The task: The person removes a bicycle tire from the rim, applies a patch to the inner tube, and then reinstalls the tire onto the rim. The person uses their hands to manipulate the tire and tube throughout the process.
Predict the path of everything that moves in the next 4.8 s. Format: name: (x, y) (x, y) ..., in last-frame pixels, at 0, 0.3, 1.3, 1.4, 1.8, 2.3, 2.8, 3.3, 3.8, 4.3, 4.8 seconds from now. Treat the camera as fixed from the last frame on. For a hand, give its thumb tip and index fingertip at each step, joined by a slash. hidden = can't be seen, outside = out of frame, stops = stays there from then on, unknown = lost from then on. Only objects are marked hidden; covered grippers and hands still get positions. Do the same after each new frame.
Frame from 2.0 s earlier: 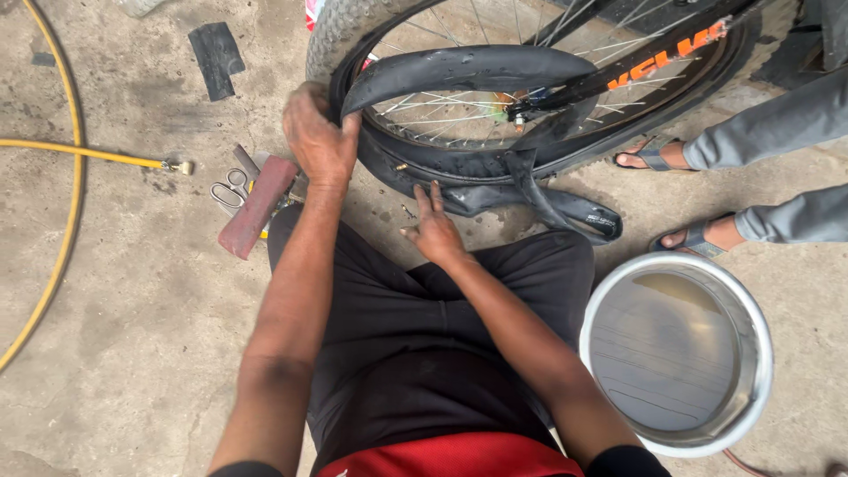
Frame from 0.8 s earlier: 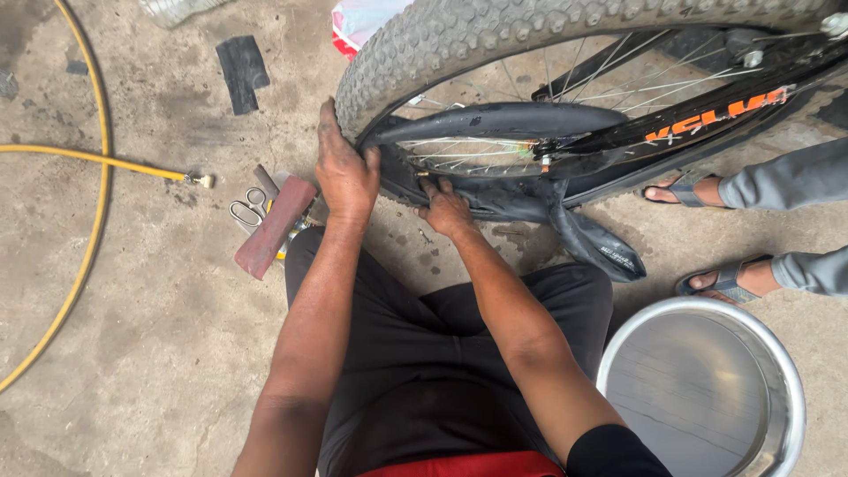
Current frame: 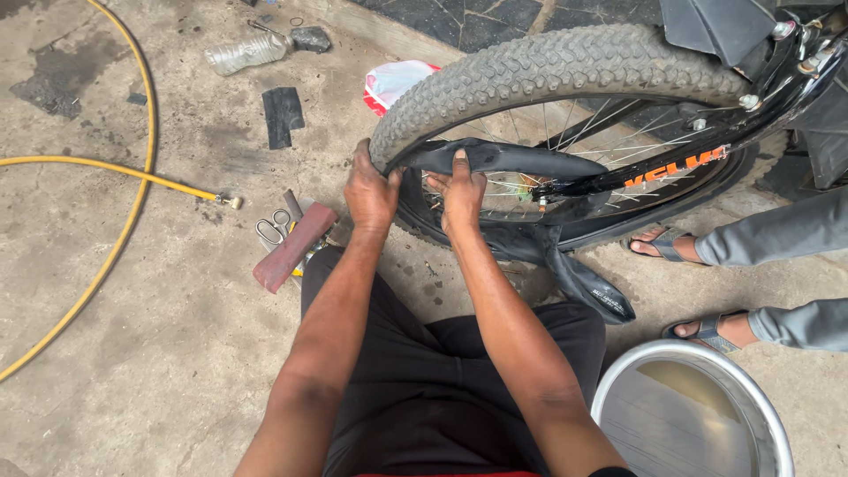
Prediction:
bicycle wheel with knobby tire: (550, 143) (554, 135) (525, 155) (521, 146) (520, 149) (529, 148) (533, 156) (524, 182) (513, 194) (503, 192) (500, 189)
black inner tube: (537, 232) (547, 227) (537, 220) (537, 220) (537, 220) (537, 220) (534, 238) (548, 251) (543, 262) (543, 264) (554, 259)
left hand: (401, 173)/(362, 139) (403, 190)/(359, 141) (387, 199)/(371, 171) (383, 198)/(367, 176) (395, 189)/(380, 176) (425, 145)/(382, 109) (395, 167)/(345, 145) (392, 191)/(343, 160) (398, 186)/(341, 180) (373, 206)/(334, 189) (363, 214)/(353, 187)
right hand: (460, 151)/(451, 161) (433, 159)/(413, 154) (515, 210)/(509, 211) (522, 203)/(517, 207) (526, 190)/(517, 202) (520, 195)/(514, 200) (403, 206)/(413, 189) (404, 239)/(414, 218) (404, 253)/(410, 220) (409, 252)/(414, 222) (382, 197)/(402, 180)

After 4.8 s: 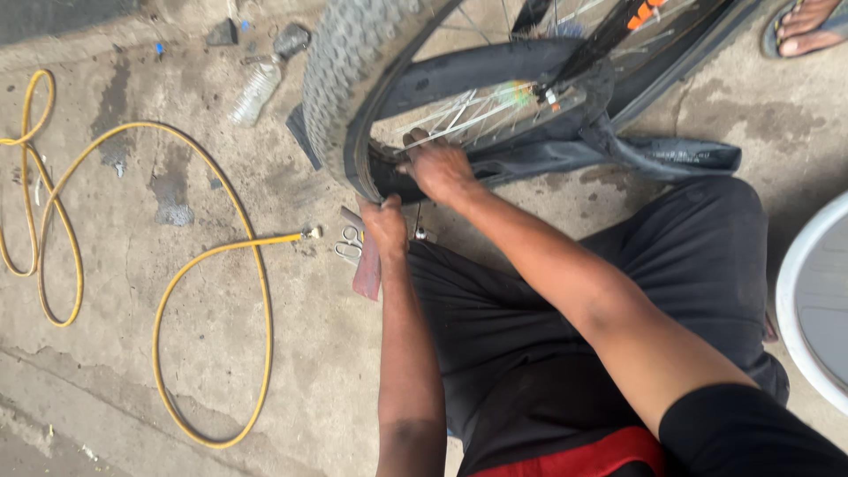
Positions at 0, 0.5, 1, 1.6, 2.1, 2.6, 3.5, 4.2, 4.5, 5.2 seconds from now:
bicycle wheel with knobby tire: (514, 77) (518, 85) (518, 83) (511, 81) (508, 86) (500, 91) stops
black inner tube: (570, 148) (575, 149) (574, 145) (589, 140) (586, 142) (584, 150) (586, 144) (593, 146) (592, 145) (601, 148)
left hand: (396, 195)/(376, 177) (398, 197)/(384, 177) (396, 194)/(380, 173) (407, 196)/(380, 197) (418, 170)/(401, 172) (383, 164)/(390, 157) (390, 173)/(376, 168) (395, 183)/(380, 167) (393, 187)/(380, 167) (395, 193)/(386, 169)
right hand: (401, 171)/(411, 141) (404, 170)/(418, 155) (403, 188)/(422, 151) (407, 177)/(422, 151) (414, 174)/(417, 154) (425, 170)/(415, 165) (423, 164)/(417, 166) (404, 202)/(395, 168) (399, 202)/(392, 163) (402, 202)/(395, 157)

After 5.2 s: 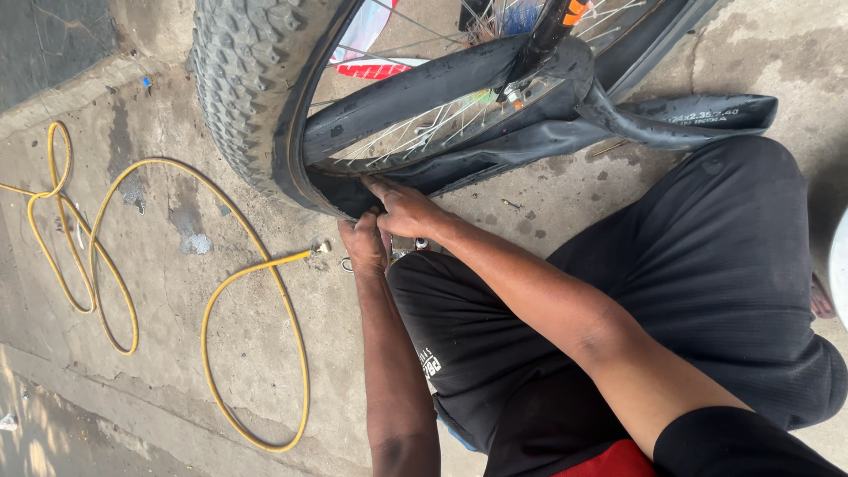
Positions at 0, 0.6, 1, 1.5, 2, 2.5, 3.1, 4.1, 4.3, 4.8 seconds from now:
bicycle wheel with knobby tire: (457, 77) (449, 80) (435, 84) (430, 68) (431, 59) (424, 68) (443, 65) (463, 57) (461, 56) (443, 26)
black inner tube: (567, 130) (564, 126) (557, 125) (562, 113) (564, 114) (561, 122) (570, 115) (542, 99) (533, 88) (533, 88)
left hand: (375, 211)/(361, 188) (374, 209)/(361, 190) (371, 207)/(357, 190) (364, 208)/(363, 198) (358, 155)/(374, 151) (353, 180)/(372, 171) (345, 181)/(369, 178) (371, 163)/(368, 155) (357, 165)/(357, 146) (286, 205)/(244, 197)
right hand: (386, 218)/(368, 173) (384, 193)/(382, 157) (379, 195)/(390, 161) (380, 186)/(390, 154) (390, 162)/(391, 152) (402, 157)/(394, 148) (403, 157)/(393, 147) (515, 217)/(513, 207) (510, 204)/(508, 182) (481, 160)/(469, 114)

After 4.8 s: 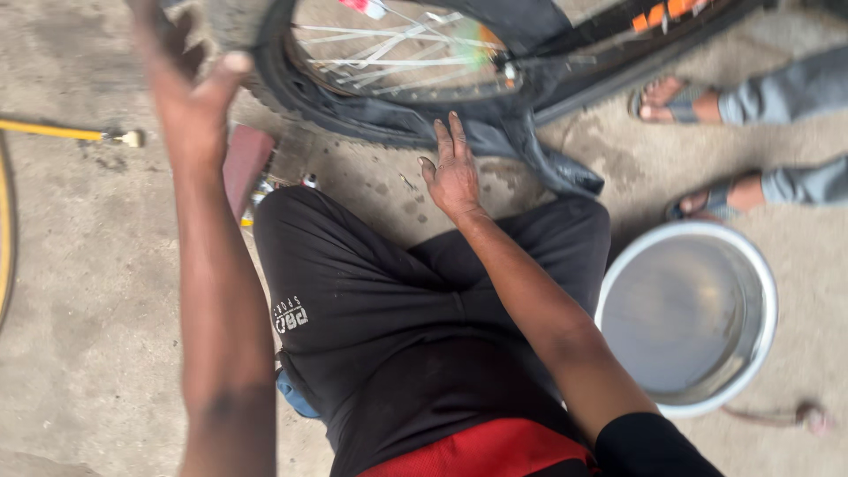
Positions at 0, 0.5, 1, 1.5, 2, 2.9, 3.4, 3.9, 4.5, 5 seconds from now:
bicycle wheel with knobby tire: (464, 46) (517, 20) (576, 80) (566, 46) (570, 58) stops
black inner tube: (504, 133) (497, 150) (544, 225) (501, 172) stops
left hand: (245, 68)/(170, 12) (367, 89)/(288, 37) (523, 138)/(434, 52) (508, 108)/(431, 19) (240, 121)/(220, 110) (230, 120)/(191, 109) (242, 133)/(208, 128) (234, 136)/(197, 121) (452, 250)/(441, 231) (460, 239)/(452, 214)
right hand: (419, 167)/(434, 125) (397, 172)/(405, 133) (454, 205)/(464, 183) (476, 183)/(489, 162) (455, 254)/(483, 198) (445, 251)/(475, 195) (448, 249)/(474, 192) (443, 250)/(467, 195) (452, 184)/(431, 191) (457, 187)/(446, 178)

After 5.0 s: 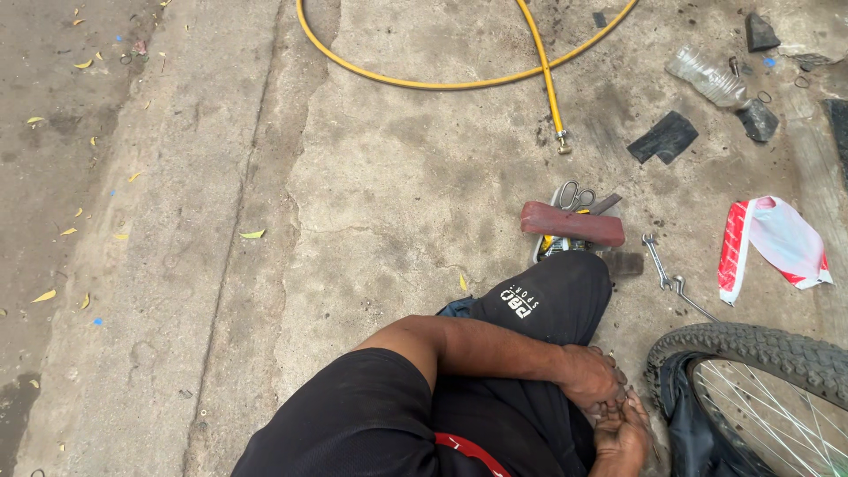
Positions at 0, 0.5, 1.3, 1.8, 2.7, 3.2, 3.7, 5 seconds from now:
bicycle wheel with knobby tire: (762, 404) (762, 404) outside outside (782, 404) (797, 421) (804, 439) (822, 451)
left hand: (595, 412)/(611, 396) (584, 380)/(601, 357) (581, 382)/(593, 360) (581, 394)/(594, 371) (581, 397)/(592, 375) (583, 398)/(594, 376) (582, 401)/(593, 377) (577, 391)/(589, 367)
right hand: (627, 390)/(625, 375) (628, 381)/(634, 374) (737, 355)/(743, 348) (734, 363)/(745, 369) (756, 395)/(741, 381) (766, 396)/(757, 379) (758, 394)/(754, 381) (773, 403)/(752, 374)

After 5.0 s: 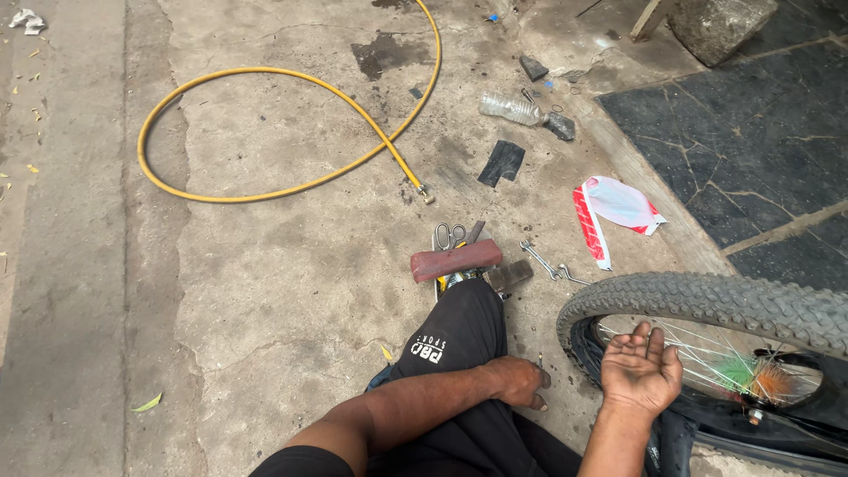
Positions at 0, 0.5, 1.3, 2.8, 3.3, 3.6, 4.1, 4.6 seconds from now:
bicycle wheel with knobby tire: (722, 364) (745, 339) (745, 339) (760, 338) (762, 351) (764, 335) (725, 335) (723, 328)
black inner tube: (673, 431) (673, 431) (673, 431) (679, 416) (635, 441) (667, 450) (658, 427) (674, 415)
left hand: (544, 410)/(545, 381) (530, 396)/(533, 373) (530, 378)/(532, 356) (679, 305)/(654, 269) (797, 319)/(775, 253) (795, 303)/(778, 232) (656, 267)/(672, 213) (598, 259)/(608, 202)
right hand: (679, 342)/(656, 326) (663, 335)/(638, 314) (583, 359)/(623, 375) (560, 337)/(572, 338) (598, 376)/(608, 377) (598, 431)/(619, 425) (608, 395)/(622, 396) (564, 337)/(570, 336)

